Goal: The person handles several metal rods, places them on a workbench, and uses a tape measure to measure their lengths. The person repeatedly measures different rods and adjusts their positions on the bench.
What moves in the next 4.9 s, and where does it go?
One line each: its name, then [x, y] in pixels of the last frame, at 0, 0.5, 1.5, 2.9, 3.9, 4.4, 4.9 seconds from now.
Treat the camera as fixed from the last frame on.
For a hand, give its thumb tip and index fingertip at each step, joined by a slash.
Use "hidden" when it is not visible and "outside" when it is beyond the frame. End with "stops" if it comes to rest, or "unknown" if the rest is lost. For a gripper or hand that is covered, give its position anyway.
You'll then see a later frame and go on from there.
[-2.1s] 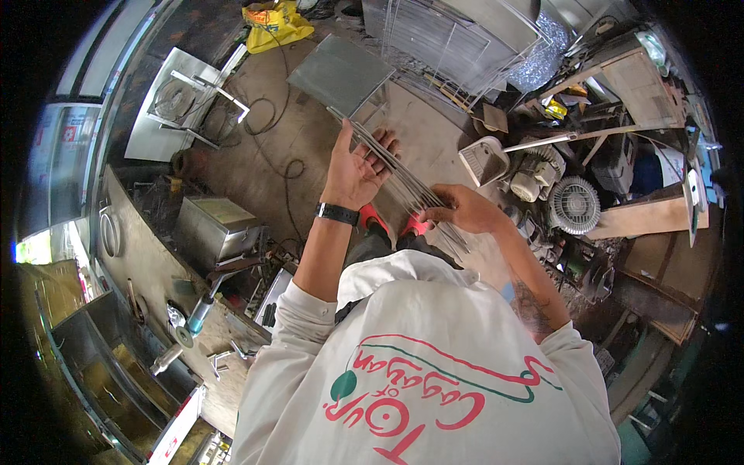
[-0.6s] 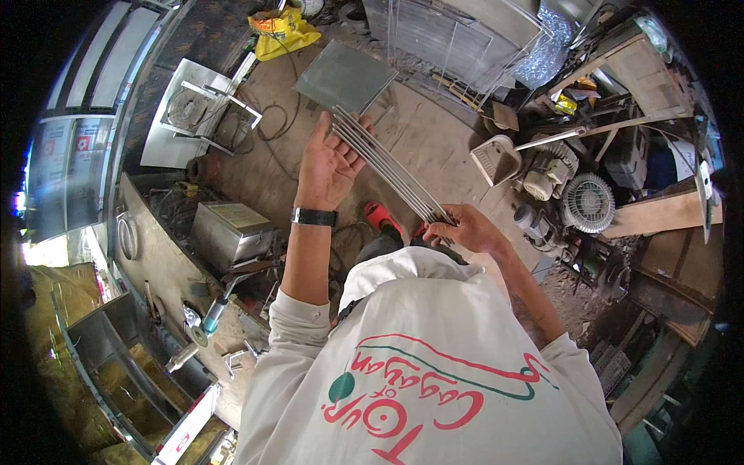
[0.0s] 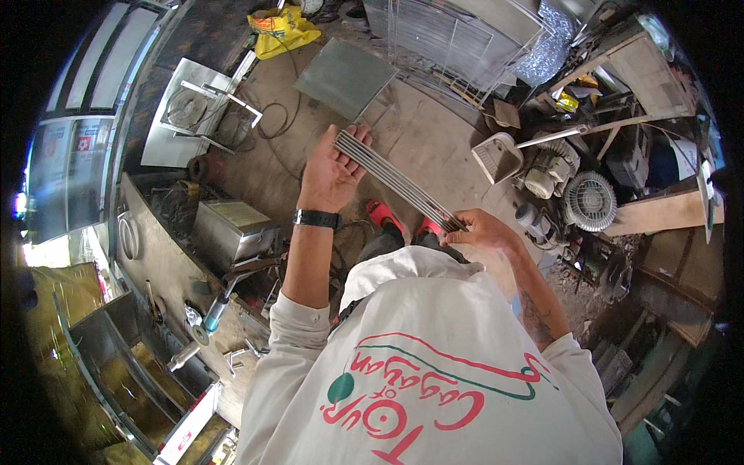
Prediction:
bundle of short metal rods: [398, 181] [391, 172] [383, 174] [440, 109] [226, 165] [225, 70] [279, 22]
left hand: [329, 129]/[352, 130] [291, 141]/[328, 130] [288, 179]/[299, 169] [365, 126]/[377, 116] [182, 221]/[185, 206] [166, 99]/[174, 90] [233, 16]/[241, 13]
right hand: [445, 242]/[443, 234] [456, 206]/[461, 191] [455, 159]/[452, 144] [482, 69]/[473, 67] [241, 102]/[234, 104] [264, 37]/[257, 31] [313, 11]/[312, 4]

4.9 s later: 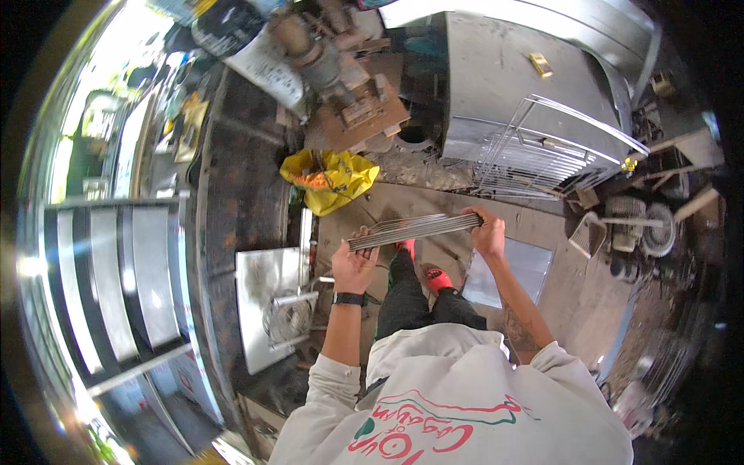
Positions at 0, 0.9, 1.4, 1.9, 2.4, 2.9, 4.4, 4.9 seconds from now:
bundle of short metal rods: [414, 230] [440, 139] [445, 126] [449, 124] [462, 135] stops
left hand: [343, 240]/[355, 234] [394, 148]/[400, 146] [399, 131]/[408, 127] [406, 134]/[413, 139] [355, 248]/[353, 247] [462, 266]/[459, 267] [624, 336]/[621, 333] [615, 339]/[611, 339]
right hand: [476, 224]/[467, 211] [479, 167]/[478, 159] [477, 153]/[483, 151] [455, 207]/[457, 210] [437, 323]/[439, 322] [449, 389]/[445, 387] [584, 390]/[579, 390] [621, 383]/[619, 384]

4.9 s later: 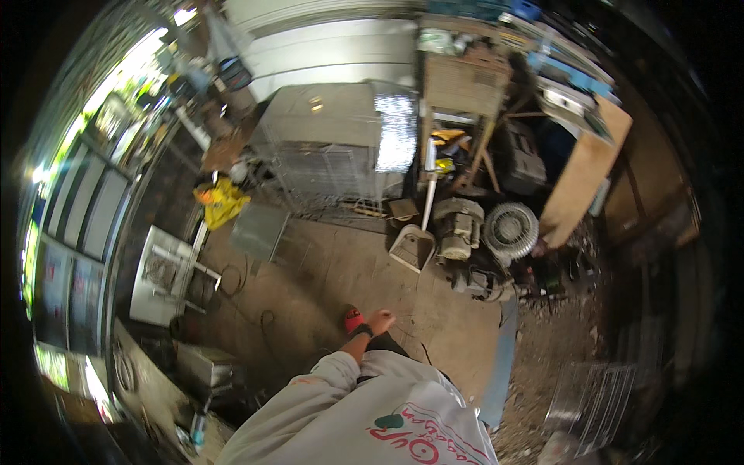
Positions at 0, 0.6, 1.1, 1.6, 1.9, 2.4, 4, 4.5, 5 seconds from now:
rectangular metal rod frame: hidden hidden [309, 146] [305, 140] [299, 140] [282, 139] [213, 319] outside outside
left hand: [394, 320]/[392, 322] [310, 308]/[310, 308] [288, 341]/[289, 342] [298, 283]/[303, 285] [315, 294]/[319, 295] [311, 291]/[315, 294] [300, 453]/[304, 448] unknown
right hand: [462, 408]/[463, 411] [413, 274]/[416, 271] [331, 147]/[334, 143] [316, 126]/[311, 123] [307, 130]/[303, 128] [294, 135]/[294, 133] unknown

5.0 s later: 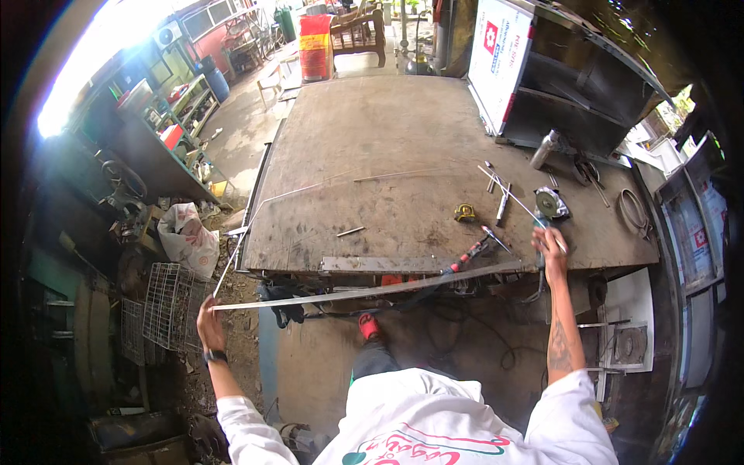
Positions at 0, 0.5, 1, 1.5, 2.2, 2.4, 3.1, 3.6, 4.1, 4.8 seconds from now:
rectangular metal rod frame: [378, 232] [369, 202] [391, 177] [385, 166] [379, 169] [376, 177] [363, 186] [363, 186] [363, 186] [356, 188]
yellow and black tape measure: [465, 214] [465, 214] [465, 214] [471, 223] [452, 213] [431, 209] [369, 209] [370, 210] [363, 201] [304, 208]
left hand: [206, 305]/[211, 296] [233, 248]/[234, 243] [259, 218]/[258, 214] [318, 219]/[315, 212] [374, 227]/[373, 216] [372, 230]/[370, 223] [352, 224]/[352, 224] [365, 226]/[367, 227] [283, 224]/[281, 225] [289, 228]/[264, 227]
right hand: [550, 228]/[542, 227] [506, 250]/[506, 236] [473, 241]/[481, 236] [462, 230]/[482, 225] [460, 213]/[448, 219] [448, 209]/[431, 210] [371, 222]/[373, 217] [372, 222]/[370, 217] [365, 212]/[373, 209] [307, 221]/[315, 210]

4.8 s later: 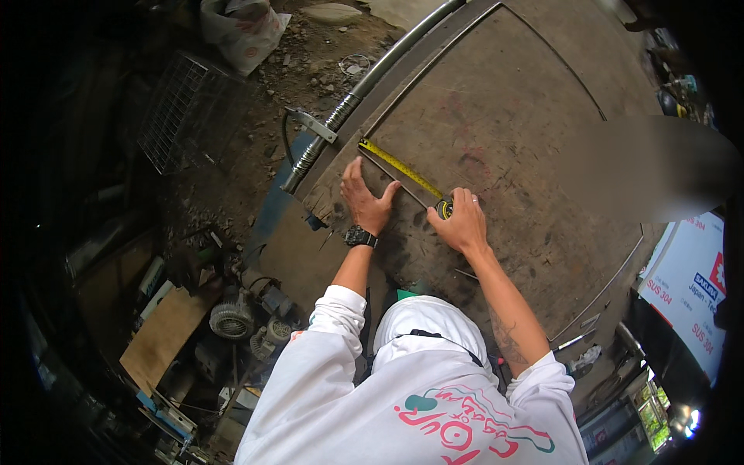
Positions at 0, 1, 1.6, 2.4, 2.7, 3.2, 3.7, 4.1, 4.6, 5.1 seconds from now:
rectangular metal rod frame: [511, 163] [516, 165] [507, 154] [501, 143] [500, 141] [503, 150] [501, 144] [500, 146] [501, 143] [506, 135]
yellow and black tape measure: [446, 207] [461, 225] [558, 343] [524, 331] [525, 330] [530, 333] stops
left hand: [398, 183]/[360, 156] [387, 181]/[345, 138] [337, 140]/[311, 106] [285, 124]/[313, 99] [287, 125]/[309, 98] [329, 126]/[304, 99] [328, 111]/[297, 91] [331, 116]/[300, 96] [333, 115]/[301, 94] [329, 110]/[298, 87]
right hand: [432, 211]/[453, 197] [448, 228]/[459, 220] [555, 347]/[561, 338] [549, 347]/[558, 340] [552, 343]/[557, 338] [554, 341]/[557, 341] [558, 344]/[558, 342] [555, 343]/[557, 343] stops

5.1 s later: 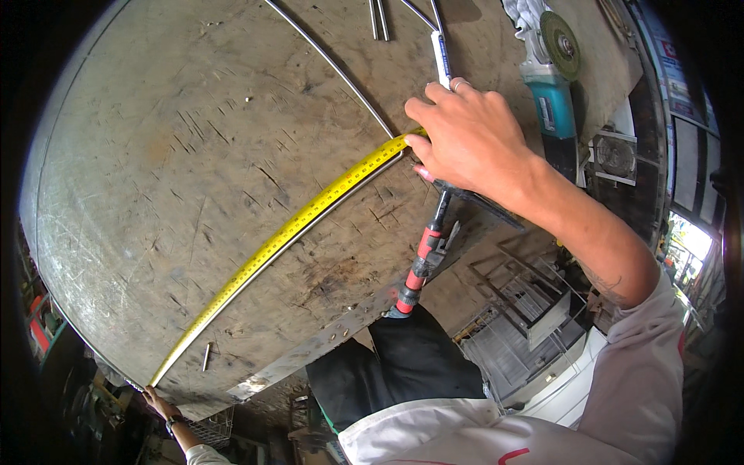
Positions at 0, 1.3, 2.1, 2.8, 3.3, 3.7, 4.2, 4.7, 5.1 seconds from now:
rectangular metal rod frame: [192, 130] [184, 165] stops
yellow and black tape measure: [437, 135] [427, 132] [370, 158] [385, 150] [447, 114] stops
left hand: [144, 383]/[140, 387] [360, 192]/[348, 137] [197, 313]/[193, 313] [203, 309]/[194, 309] [207, 352]/[186, 354] [188, 349]/[180, 349] [189, 345]/[169, 365] stops
right hand: [417, 136]/[428, 117] [418, 131]/[426, 115] [431, 114]/[437, 102] [438, 113]/[442, 100] [435, 123]/[440, 109] stops

